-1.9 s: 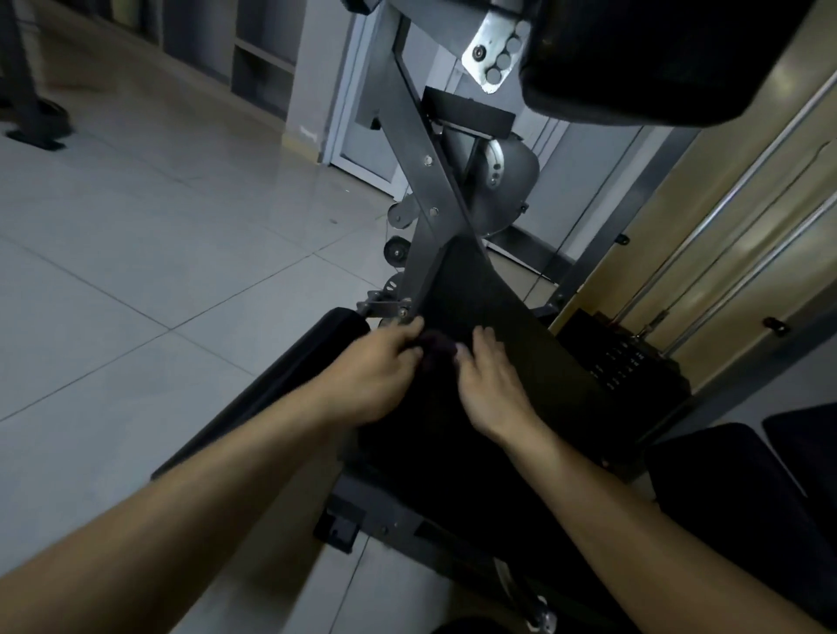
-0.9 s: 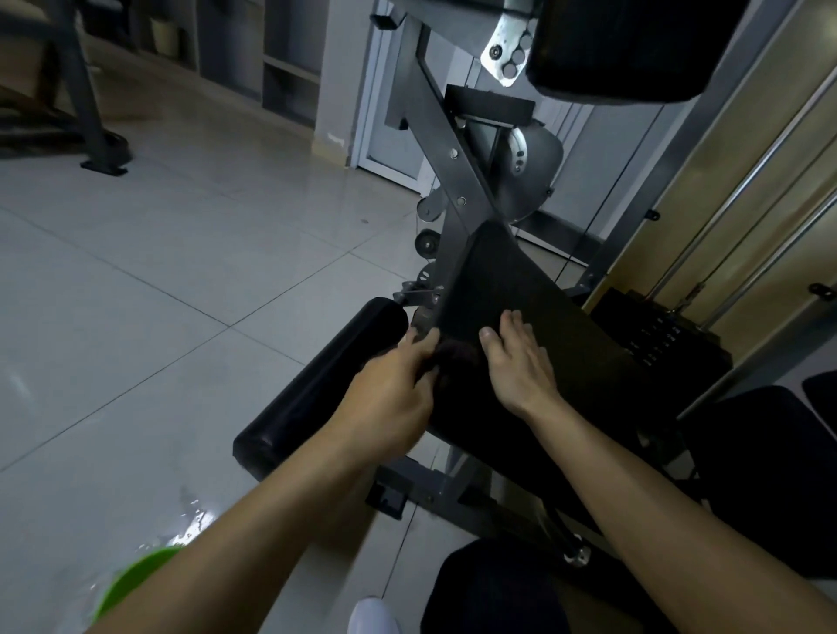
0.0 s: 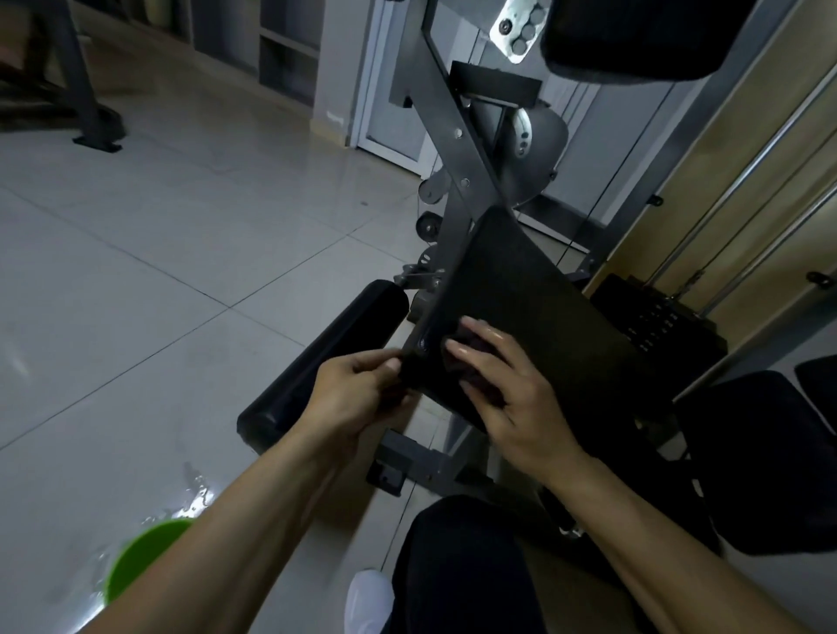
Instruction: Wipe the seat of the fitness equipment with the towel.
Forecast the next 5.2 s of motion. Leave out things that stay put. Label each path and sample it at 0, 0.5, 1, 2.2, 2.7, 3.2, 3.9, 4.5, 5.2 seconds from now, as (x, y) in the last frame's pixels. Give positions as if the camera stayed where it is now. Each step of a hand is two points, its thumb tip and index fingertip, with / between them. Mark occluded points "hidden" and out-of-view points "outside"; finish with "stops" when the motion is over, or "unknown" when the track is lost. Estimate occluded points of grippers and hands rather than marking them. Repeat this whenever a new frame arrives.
dark purple towel: (464, 359) (530, 415) (472, 383) hidden hidden hidden (669, 483) (637, 432) (577, 377)
left hand: (391, 369)/(407, 357) (395, 347)/(408, 337) (452, 348)/(398, 321) (620, 488)/(591, 421) (626, 492)/(593, 420) (677, 524)/(666, 477) (555, 414)/(533, 422) (538, 416)/(516, 417) (508, 399)/(442, 305)
right hand: (463, 386)/(449, 343) (537, 457)/(516, 418) (473, 398)/(460, 374) (696, 502)/(692, 466) (685, 503)/(680, 464) (690, 530)/(680, 485) (682, 496)/(665, 463) (640, 443)/(625, 417) (598, 403)/(584, 377)

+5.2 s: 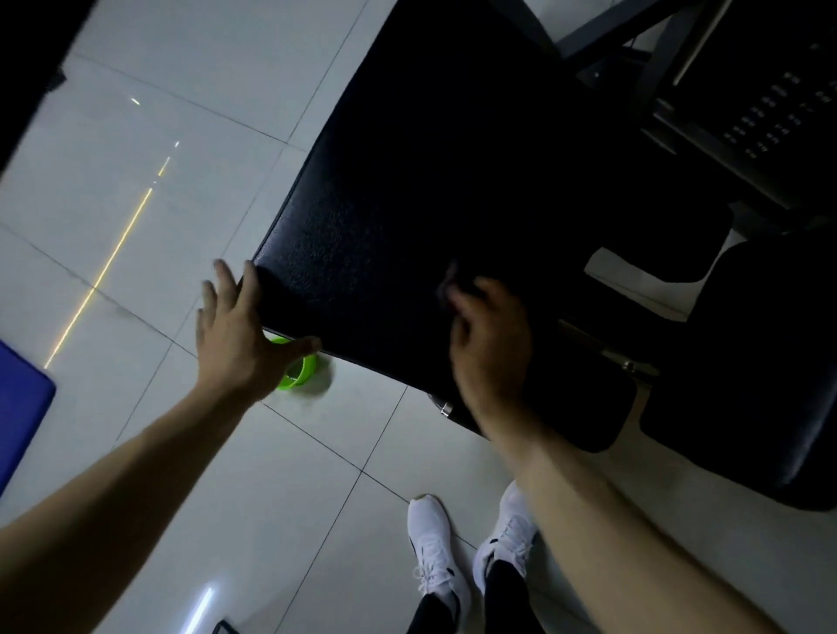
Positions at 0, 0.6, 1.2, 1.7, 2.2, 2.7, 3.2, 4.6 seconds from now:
dark purple towel: (451, 289) (377, 287) (322, 294) (355, 229) (345, 179) (292, 195) (292, 211) (446, 146)
left hand: (323, 347)/(254, 267) (305, 343)/(260, 260) (271, 332)/(262, 260) (269, 314)/(266, 273) (272, 319)/(272, 279) (255, 298)/(275, 270) (327, 301)/(281, 227) (391, 305)/(352, 196)
right hand: (470, 317)/(462, 287) (401, 310)/(382, 284) (346, 312)/(329, 293) (362, 265)/(347, 244) (371, 201)/(358, 176) (327, 188)/(312, 193) (309, 201)/(305, 214) (474, 168)/(453, 143)

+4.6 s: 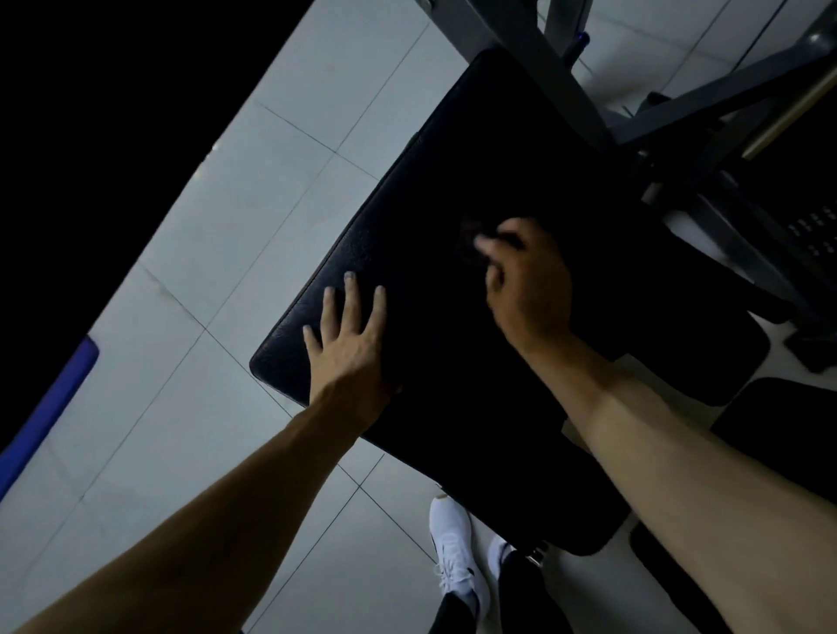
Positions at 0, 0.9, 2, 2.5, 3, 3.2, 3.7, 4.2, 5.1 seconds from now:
dark purple towel: (476, 242) (436, 355) (525, 395) (619, 352) (556, 406) (580, 446) (566, 465) (597, 298) (391, 318)
left hand: (399, 388)/(376, 282) (405, 382)/(377, 285) (463, 398)/(464, 322) (506, 418)/(522, 339) (508, 414)/(523, 339) (526, 435)/(539, 359) (518, 454)/(547, 389) (436, 342)/(410, 262) (378, 300)/(330, 259)
right hand: (501, 268)/(484, 239) (448, 398)/(427, 371) (541, 411)/(521, 381) (610, 374)/(602, 348) (561, 409)/(553, 383) (592, 487)/(578, 454) (557, 486)/(554, 456) (595, 312)/(591, 285) (422, 321)/(408, 317)

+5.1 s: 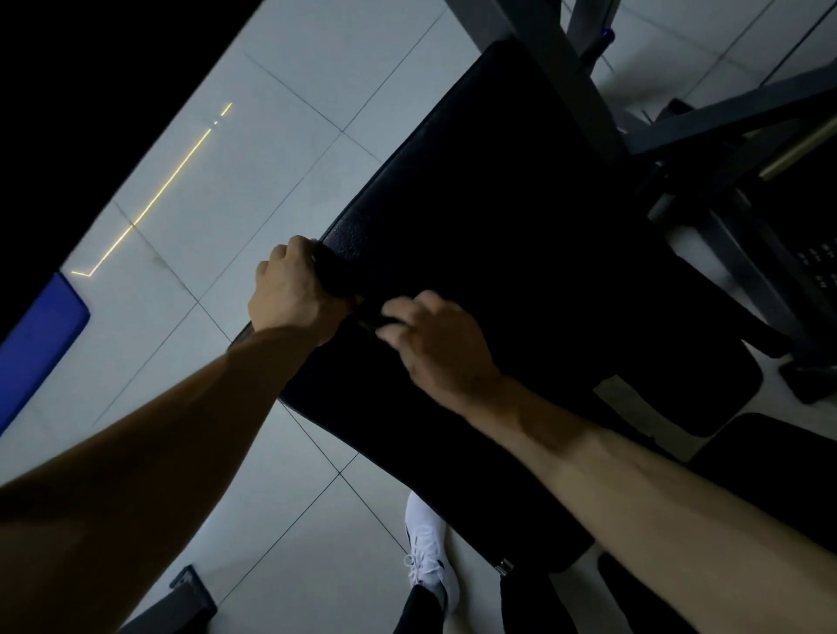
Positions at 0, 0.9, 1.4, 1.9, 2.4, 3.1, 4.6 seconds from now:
dark purple towel: (375, 319) (337, 215) (430, 101) (454, 102) (514, 119) (514, 167) (582, 240)
left hand: (364, 298)/(318, 250) (351, 289)/(310, 252) (400, 268)/(350, 205) (422, 270)/(366, 187) (420, 270)/(365, 184) (419, 270)/(365, 184) (445, 345)/(431, 235)
right hand: (407, 325)/(393, 318) (350, 232)/(346, 238) (439, 143)/(418, 130) (478, 130)/(458, 117) (524, 161)/(510, 130) (526, 222)/(535, 155) (601, 260)/(584, 225)

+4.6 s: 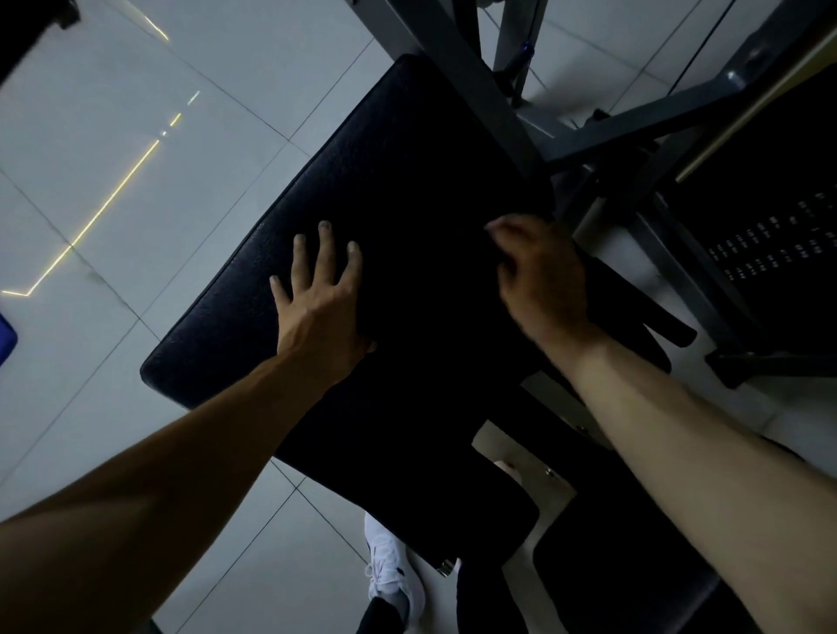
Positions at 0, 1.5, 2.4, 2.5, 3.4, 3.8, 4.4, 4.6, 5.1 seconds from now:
dark purple towel: (496, 243) (558, 342) (656, 365) (673, 337) (657, 359) (653, 310) (509, 145) (469, 95) (400, 65)
left hand: (370, 351)/(348, 242) (493, 362)/(502, 296) (522, 388)/(543, 320) (522, 387)/(543, 319) (527, 374)/(537, 311) (537, 310)/(546, 249) (468, 237)/(441, 132) (472, 232)/(445, 129) (388, 252)/(313, 140)
right hand: (515, 262)/(497, 229) (547, 343)/(555, 317) (656, 374)/(667, 353) (669, 355)/(677, 344) (647, 367)/(646, 357) (649, 313)/(641, 319) (513, 140)/(501, 130) (483, 107)/(473, 88) (412, 70)/(402, 54)

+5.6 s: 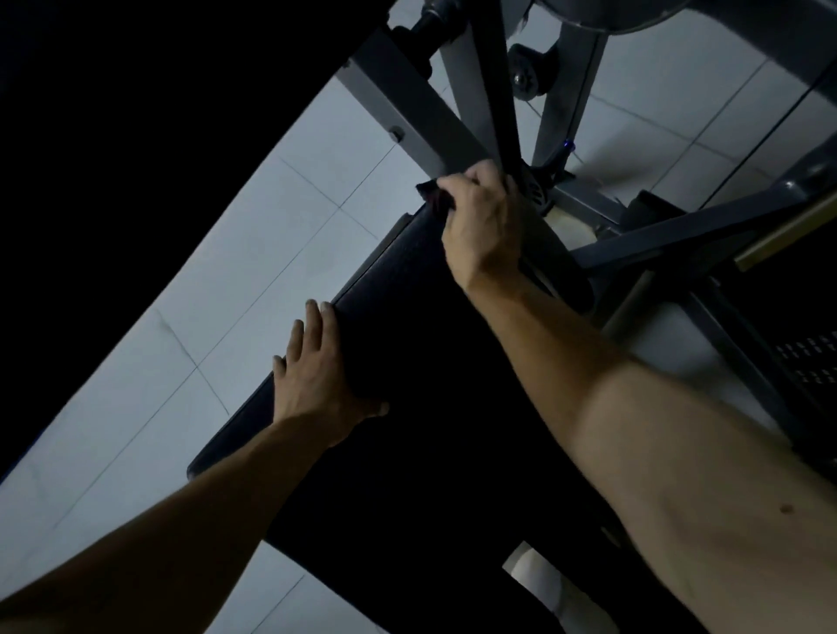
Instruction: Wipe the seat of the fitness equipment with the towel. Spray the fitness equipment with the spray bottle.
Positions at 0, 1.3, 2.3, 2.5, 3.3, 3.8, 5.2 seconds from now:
dark purple towel: (435, 196) (468, 392) (567, 498) (687, 431) (634, 554) outside hidden
left hand: (387, 408)/(320, 296) (428, 416)/(380, 327) (507, 483)/(483, 398) (553, 509)/(553, 426) (541, 526)/(547, 463) outside unknown
right hand: (450, 210)/(436, 198) (464, 411)/(441, 380) (564, 505)/(547, 475) (683, 446)/(679, 419) (668, 577)/(656, 550) outside unknown

